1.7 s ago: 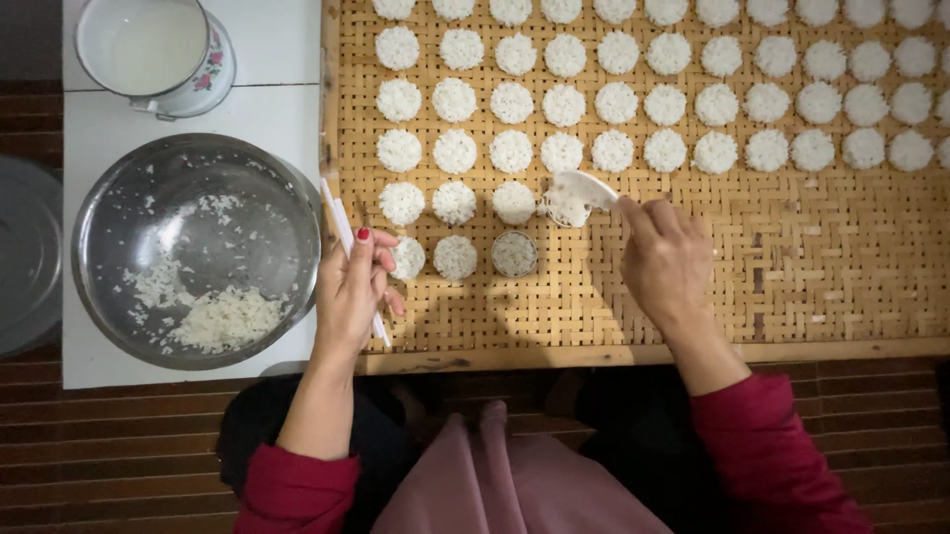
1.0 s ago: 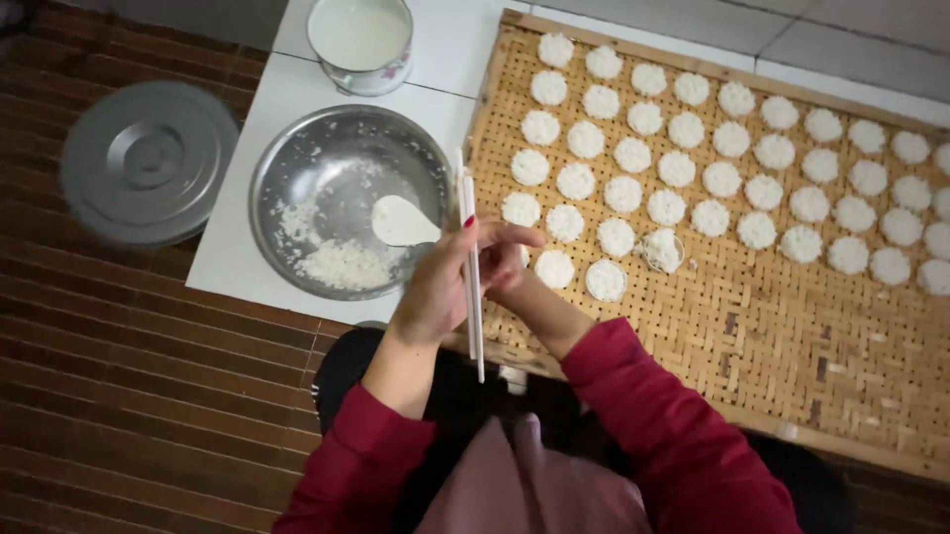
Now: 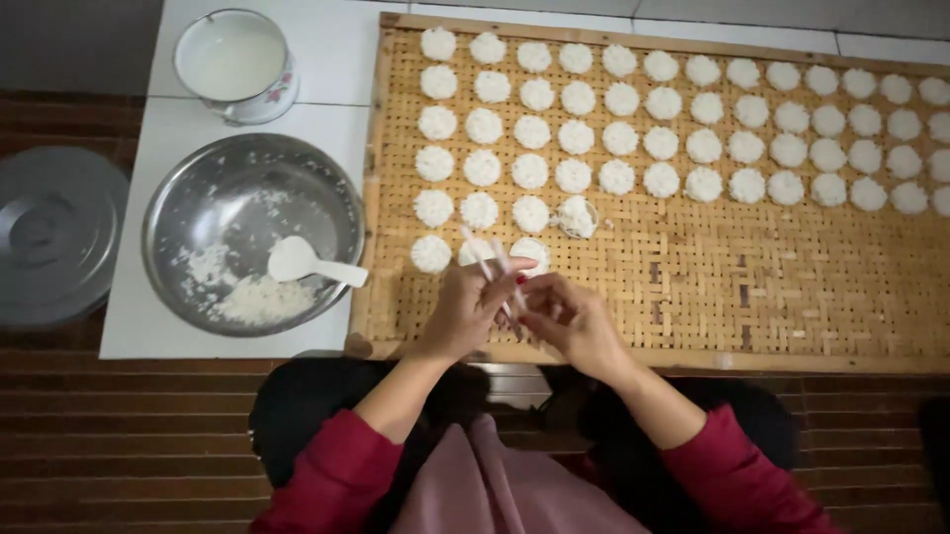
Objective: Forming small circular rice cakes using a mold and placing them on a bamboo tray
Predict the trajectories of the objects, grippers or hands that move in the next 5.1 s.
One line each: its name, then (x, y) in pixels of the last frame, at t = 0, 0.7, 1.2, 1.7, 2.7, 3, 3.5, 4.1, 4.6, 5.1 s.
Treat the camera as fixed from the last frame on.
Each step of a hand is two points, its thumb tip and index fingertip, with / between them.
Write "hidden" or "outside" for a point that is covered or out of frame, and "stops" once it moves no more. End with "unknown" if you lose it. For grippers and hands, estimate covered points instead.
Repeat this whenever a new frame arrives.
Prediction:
white chopstick: (484, 267) (527, 225) (538, 230) (535, 229) (529, 219) (529, 224) (525, 217) (529, 221) stops
white chopstick: (514, 285) (667, 217) (641, 229) (656, 229) (640, 238) (618, 253) (630, 245) (614, 255) (593, 260) (604, 259)
left hand: (523, 273)/(534, 265) (551, 211)/(551, 209) (557, 221)/(561, 223) (553, 218)/(560, 222) (548, 209)/(554, 215) (547, 215)/(545, 218) (545, 207)/(547, 213) (549, 212)/(551, 219) (545, 214)/(546, 220) (553, 210)/(556, 216)
right hand: (527, 315)/(529, 301) (668, 218)/(662, 214) (640, 227)/(634, 225) (651, 227)/(644, 222) (637, 237)/(624, 234) (608, 250)/(596, 238) (627, 242)/(613, 239) (610, 253)/(599, 250) (590, 258)/(582, 257) (600, 258)/(592, 255)

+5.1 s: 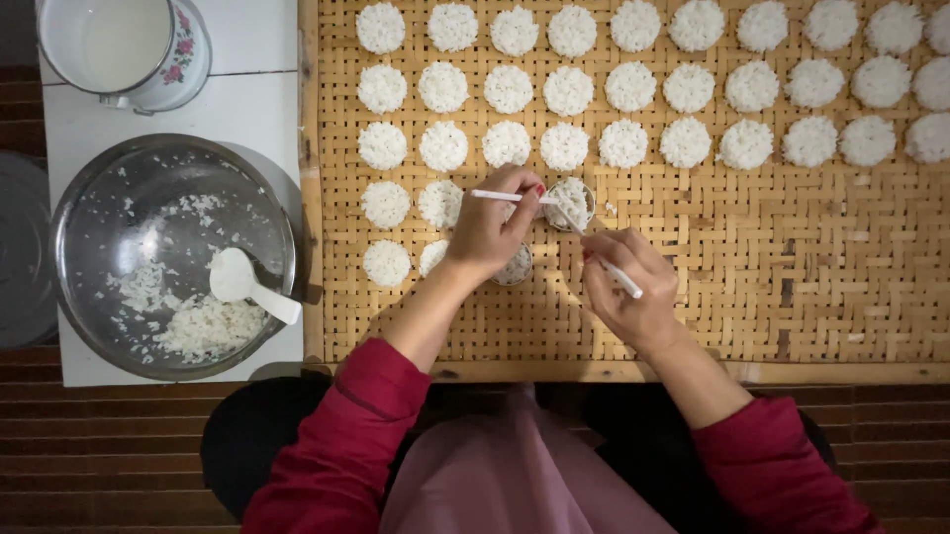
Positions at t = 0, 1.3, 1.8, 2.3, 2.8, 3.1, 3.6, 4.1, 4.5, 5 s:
white chopstick: (514, 197) (506, 193) (516, 196) (508, 206) (507, 209) (512, 213) (518, 244) (522, 242) (510, 248) (449, 274)
white chopstick: (598, 252) (622, 255) (619, 245) (646, 209) (642, 208) (665, 195) (664, 201) (671, 204) (672, 205) (687, 208)
left hand: (536, 188)/(542, 194) (532, 180)/(536, 190) (540, 185)/(543, 192) (528, 192)/(535, 200) (527, 194)/(532, 201) (532, 200)/(537, 206) (538, 224)/(547, 230) (544, 226)/(550, 230) (533, 229)/(542, 233) (473, 261)/(494, 259)
right hand: (592, 251)/(583, 247) (613, 246)/(600, 244) (617, 237)/(601, 237) (649, 207)/(640, 206) (640, 206)/(633, 201) (666, 194)/(660, 190) (669, 195)/(660, 195) (675, 197)/(670, 199) (674, 197)/(668, 200) (685, 198)/(682, 203)

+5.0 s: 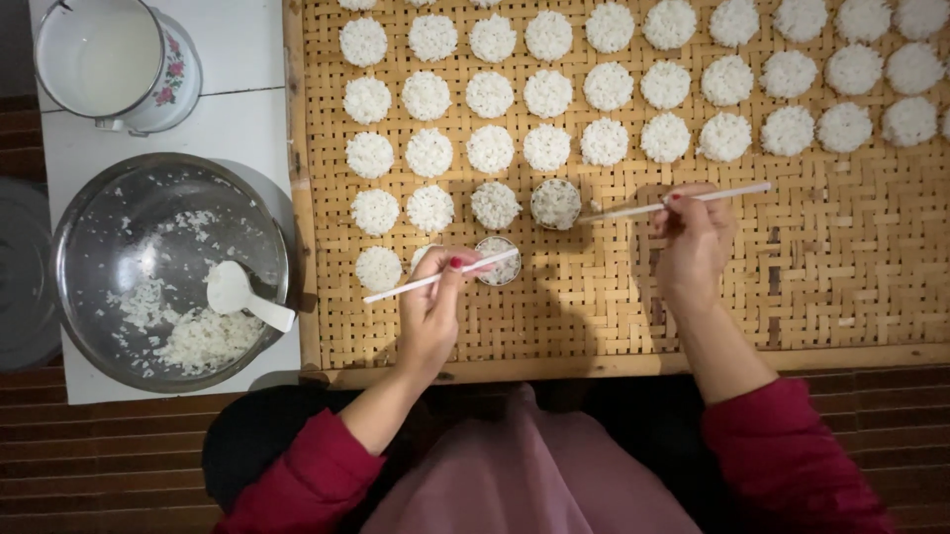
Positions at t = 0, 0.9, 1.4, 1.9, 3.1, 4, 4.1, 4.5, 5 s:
white chopstick: (675, 203) (656, 206) (656, 209) (658, 211) (672, 194) (656, 194) (646, 197) (639, 198) (628, 200)
right hand: (673, 194)/(670, 198) (655, 199)/(652, 201) (655, 201)/(650, 204) (657, 202)/(652, 202) (676, 189)/(671, 186) (656, 191)/(652, 191) (651, 192)/(646, 192) (642, 193)/(636, 193) (632, 194)/(625, 192)

